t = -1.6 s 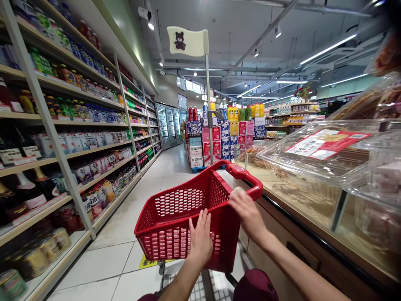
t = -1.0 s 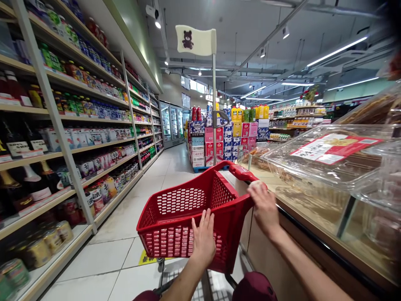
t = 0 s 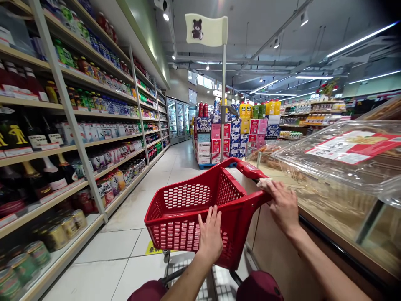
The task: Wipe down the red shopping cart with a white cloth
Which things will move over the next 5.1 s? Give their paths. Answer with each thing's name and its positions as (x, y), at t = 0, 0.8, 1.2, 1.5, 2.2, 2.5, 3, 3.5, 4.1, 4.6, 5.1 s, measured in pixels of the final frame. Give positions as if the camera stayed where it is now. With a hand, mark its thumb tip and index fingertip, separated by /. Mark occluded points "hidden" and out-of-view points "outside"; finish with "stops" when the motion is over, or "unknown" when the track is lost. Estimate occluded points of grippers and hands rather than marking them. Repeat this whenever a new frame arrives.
white cloth: (265, 183) (272, 187) (241, 194) (238, 199) (238, 199) (238, 197) (219, 207) (219, 205) (179, 215) (158, 240) (170, 235)
left hand: (215, 236)/(220, 212) (216, 237)/(223, 214) (215, 236)/(224, 214) (216, 236)/(224, 214) (215, 240)/(222, 216) (209, 242)/(215, 218) (191, 242)/(196, 219) (176, 246)/(181, 222) (153, 255)/(156, 228) (156, 246)/(155, 222) (164, 239)/(166, 238)
right hand: (268, 202)/(258, 187) (291, 189)/(278, 181) (254, 201)/(240, 194) (257, 207)/(241, 200) (255, 210)/(239, 202) (249, 212)/(234, 200) (234, 223)/(217, 211) (224, 221)/(210, 207) (184, 231)/(171, 221) (169, 241)/(157, 232) (176, 240)/(172, 237)

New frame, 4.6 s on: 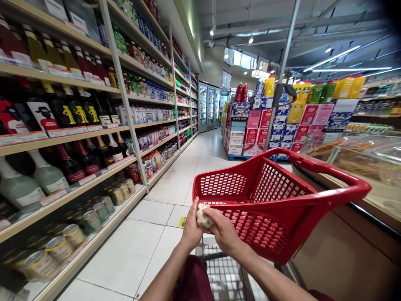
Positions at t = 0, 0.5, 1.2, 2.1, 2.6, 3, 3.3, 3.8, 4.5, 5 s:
red shopping cart: (260, 203) (260, 203) (260, 203) (260, 203) (260, 203) (260, 203) (268, 198) (264, 195) (260, 188) (257, 187)
white cloth: (204, 217) (217, 215) (233, 207) (233, 209) (216, 230) (224, 196) (229, 229) (244, 195) (264, 195) (275, 209)
left hand: (201, 222)/(199, 199) (214, 219)/(212, 217) (220, 216)/(224, 200) (232, 208)/(229, 200) (219, 217)/(224, 216) (212, 209)/(213, 212) (205, 203)/(207, 194) (223, 207)/(230, 193) (242, 207)/(249, 192) (257, 207)/(265, 190)
right hand: (216, 221)/(205, 209) (223, 222)/(219, 218) (235, 204)/(232, 196) (233, 204)/(227, 199) (221, 242)/(214, 221) (229, 213)/(218, 203) (230, 234)/(219, 229) (249, 219)/(239, 211) (268, 217)/(259, 208) (279, 221)/(269, 212)

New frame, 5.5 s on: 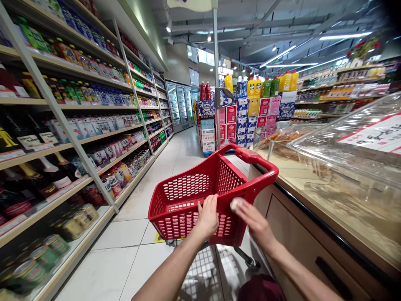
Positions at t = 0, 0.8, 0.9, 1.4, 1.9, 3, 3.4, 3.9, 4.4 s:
white cloth: (236, 204) (250, 194) (264, 169) (245, 179) (244, 181) (257, 169) (244, 173) (209, 196) (228, 180)
left hand: (212, 218)/(217, 197) (214, 220)/(217, 195) (213, 220)/(217, 195) (213, 220)/(217, 197) (214, 221)/(218, 197) (197, 226)/(200, 203) (194, 229)/(197, 205) (178, 230)/(182, 209) (184, 232)/(185, 210)
right hand: (246, 217)/(236, 209) (265, 205)/(254, 194) (271, 188)/(263, 174) (254, 187)/(243, 180) (257, 189)/(245, 186) (255, 185)/(245, 177) (245, 187)/(235, 179) (222, 199)/(210, 192) (233, 192)/(222, 184)

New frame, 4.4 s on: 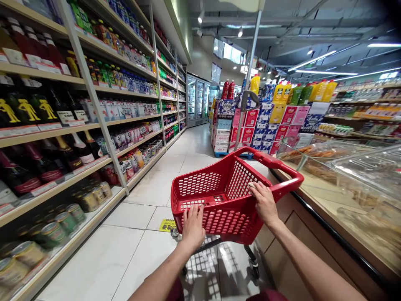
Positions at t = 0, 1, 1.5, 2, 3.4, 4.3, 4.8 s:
red shopping cart: (231, 198) (229, 196) (232, 193) (227, 191) (220, 193) stops
white cloth: (253, 186) (216, 222) (229, 221) (231, 221) (239, 248) (205, 216) (214, 220)
left hand: (201, 227)/(203, 206) (203, 229)/(205, 216) (211, 240)/(216, 217) (215, 232)/(222, 221) (211, 232)/(218, 221) (203, 223)/(209, 211) (218, 234)/(224, 228)
right hand: (256, 199)/(245, 188) (223, 234)/(213, 224) (229, 234)/(222, 215) (234, 237)/(226, 224) (246, 246)/(240, 249) (253, 235)/(251, 216) (261, 238)/(255, 215)

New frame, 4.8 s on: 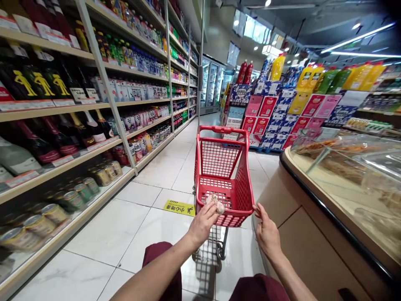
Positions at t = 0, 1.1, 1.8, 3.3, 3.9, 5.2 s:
white cloth: (214, 204) (199, 198) (211, 199) (225, 205) (229, 202) (252, 203)
left hand: (218, 217)/(224, 213) (199, 207)/(205, 204) (209, 205)/(217, 198) (205, 214)/(212, 202) (203, 217)/(212, 200) (207, 221)/(215, 202)
right hand: (261, 226)/(258, 204) (255, 223)/(249, 205) (235, 213)/(233, 201) (232, 213)/(227, 202) (235, 211)/(229, 201) (248, 212)/(243, 200)

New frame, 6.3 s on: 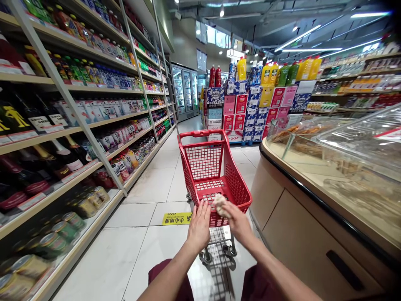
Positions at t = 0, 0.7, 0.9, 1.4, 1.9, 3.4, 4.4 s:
white cloth: (220, 205) (239, 203) (217, 207) (219, 205) (232, 203) (229, 202) (246, 197)
left hand: (204, 226)/(211, 206) (205, 225)/(210, 206) (210, 228)/(212, 206) (208, 229)/(212, 207) (211, 229)/(213, 206) (215, 210)/(222, 203) (205, 224)/(210, 205)
right hand: (228, 214)/(220, 205) (246, 207)/(238, 200) (226, 214)/(218, 203) (224, 215)/(214, 206) (236, 208)/(230, 197) (241, 208)/(233, 199) (249, 208)/(239, 198)

